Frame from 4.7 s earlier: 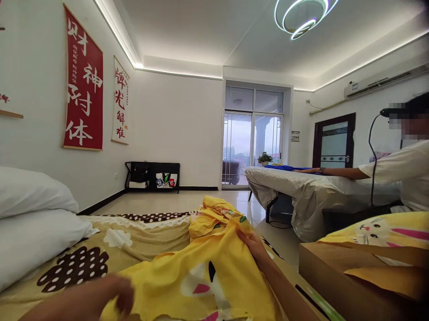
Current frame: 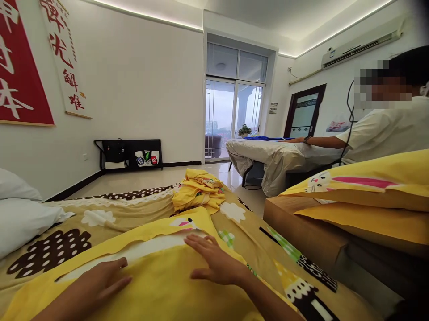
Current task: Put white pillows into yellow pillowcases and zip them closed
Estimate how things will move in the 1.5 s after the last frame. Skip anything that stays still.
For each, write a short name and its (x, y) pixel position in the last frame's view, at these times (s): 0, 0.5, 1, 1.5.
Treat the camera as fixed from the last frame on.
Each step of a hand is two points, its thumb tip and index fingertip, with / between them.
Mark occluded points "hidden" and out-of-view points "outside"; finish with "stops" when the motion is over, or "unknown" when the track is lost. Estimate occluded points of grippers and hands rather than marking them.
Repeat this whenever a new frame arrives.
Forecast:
yellow rabbit-print pillowcase: (158, 281) (151, 306) (130, 246) (159, 243)
white pillow: (144, 250) (143, 259) outside (149, 312)
left hand: (125, 276)/(124, 266) (99, 306)/(101, 295) unknown
right hand: (191, 278)/(185, 243) (195, 273)/(196, 252) outside outside

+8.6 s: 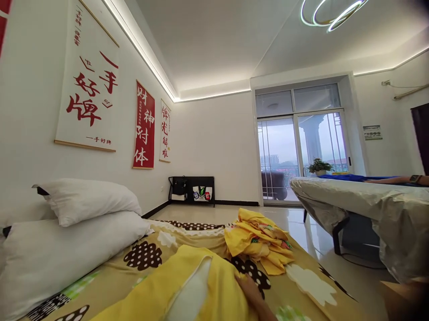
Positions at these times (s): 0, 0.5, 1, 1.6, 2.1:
yellow rabbit-print pillowcase: hidden (192, 277) (208, 297) (220, 300) (230, 286)
white pillow: hidden (193, 294) outside outside hidden

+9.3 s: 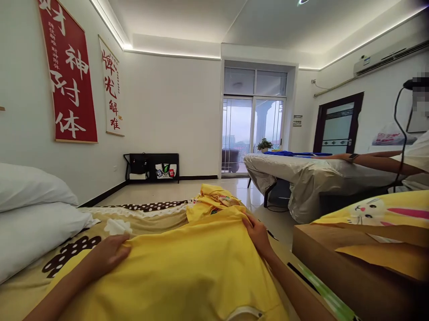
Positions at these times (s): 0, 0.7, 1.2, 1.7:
yellow rabbit-print pillowcase: (181, 272) (174, 269) (165, 273) (167, 268)
white pillow: (243, 317) (174, 292) (188, 292) (201, 281)
left hand: (128, 244)/(129, 244) (164, 261)/(164, 252) (201, 253)/(199, 249) (200, 249)/(200, 247)
right hand: (243, 218)/(239, 213) (210, 258)/(207, 251) (214, 249)/(210, 243) (221, 233)/(221, 229)

